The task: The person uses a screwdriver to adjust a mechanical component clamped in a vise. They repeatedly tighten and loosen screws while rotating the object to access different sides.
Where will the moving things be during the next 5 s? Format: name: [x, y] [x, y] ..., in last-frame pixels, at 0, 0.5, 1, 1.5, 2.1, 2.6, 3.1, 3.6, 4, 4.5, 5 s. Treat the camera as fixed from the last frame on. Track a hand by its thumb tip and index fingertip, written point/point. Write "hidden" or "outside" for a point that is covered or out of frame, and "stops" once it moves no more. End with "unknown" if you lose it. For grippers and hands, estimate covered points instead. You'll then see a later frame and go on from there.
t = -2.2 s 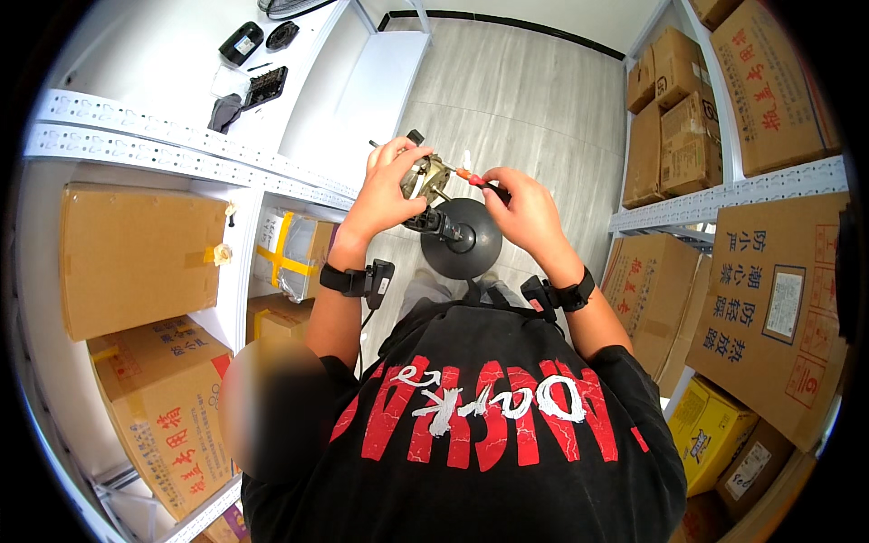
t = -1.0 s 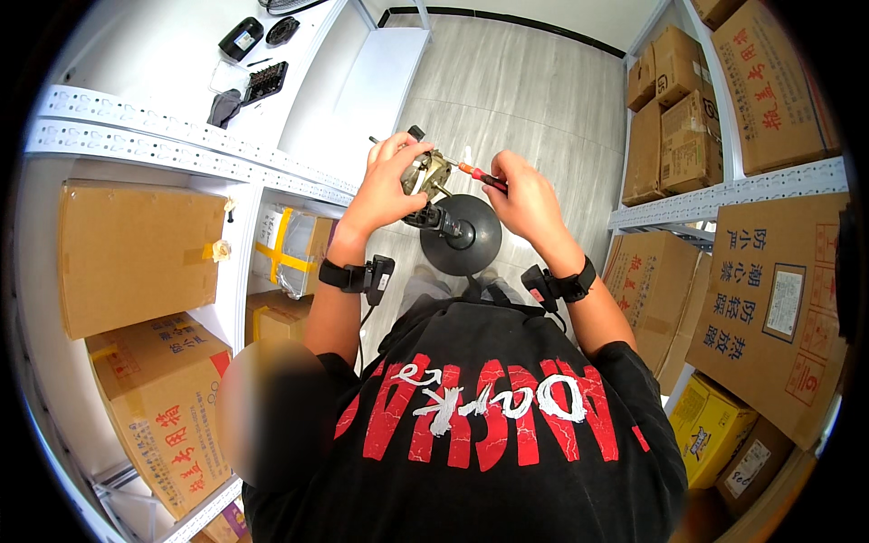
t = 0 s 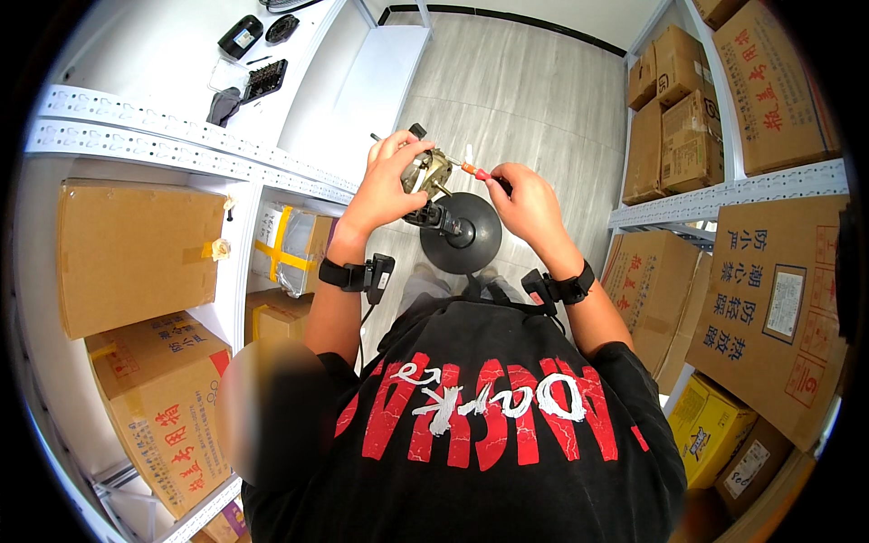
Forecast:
right hand: [491, 182]/[494, 181] [490, 184]/[494, 182] [489, 176]/[493, 183] [493, 163]/[495, 178] [491, 176]/[488, 167] [485, 177]/[498, 177] [484, 178]/[496, 181] [482, 180]/[495, 178] [486, 178]/[495, 178] stops

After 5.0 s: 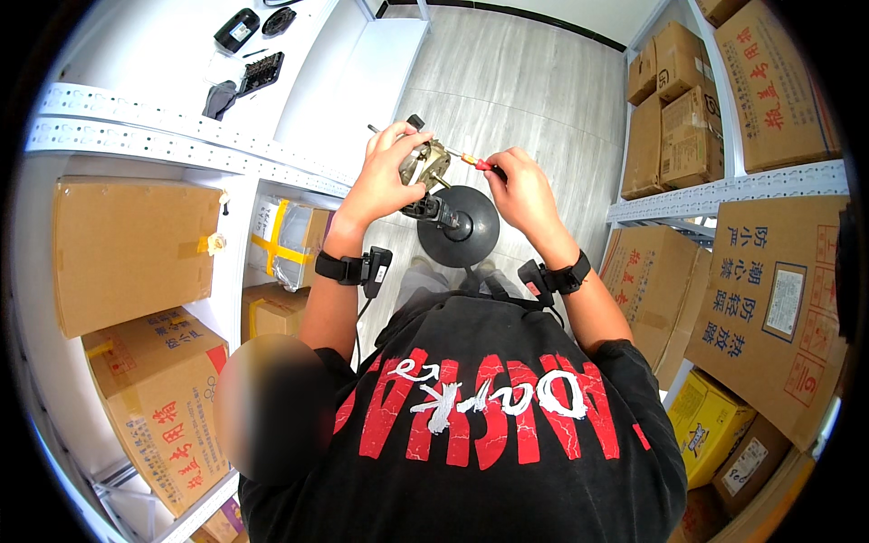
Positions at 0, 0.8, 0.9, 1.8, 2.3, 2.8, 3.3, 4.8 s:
red and black screwdriver: [481, 164] [454, 123] [447, 122] [459, 114] [452, 122] [451, 115] [457, 115] [488, 149]
right hand: [488, 172]/[490, 170] [442, 149]/[453, 149] [438, 148]/[449, 149] [446, 140]/[452, 141] [447, 143]/[452, 142] [445, 143]/[452, 143] [446, 141]/[454, 141] [503, 167]/[493, 147]

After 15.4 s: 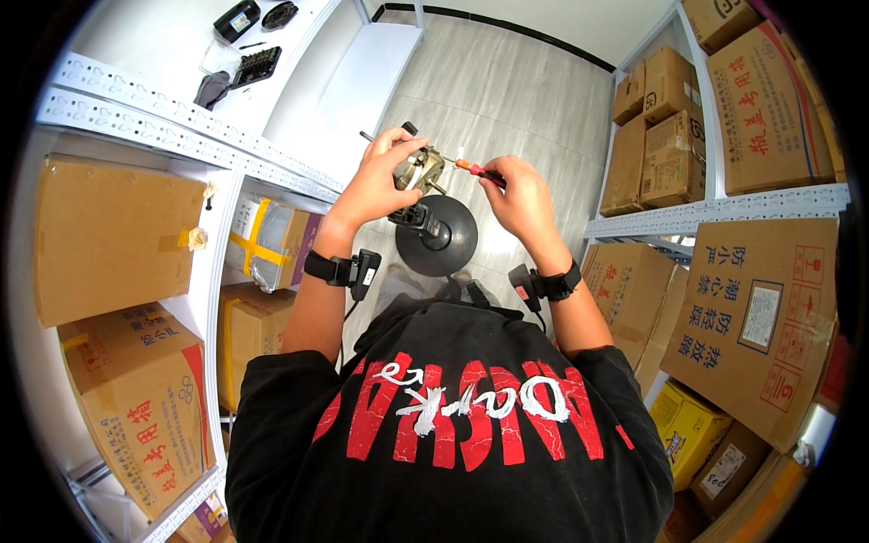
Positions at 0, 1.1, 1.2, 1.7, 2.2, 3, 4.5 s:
red and black screwdriver: [474, 168] [449, 127] [444, 125] [444, 118] [437, 123] [474, 159] [471, 167]
right hand: [483, 181]/[488, 174] [435, 154]/[445, 155] [432, 154]/[440, 154] [434, 149]/[442, 151] [439, 155]/[446, 153] [483, 174]/[483, 161] [489, 179]/[489, 172]

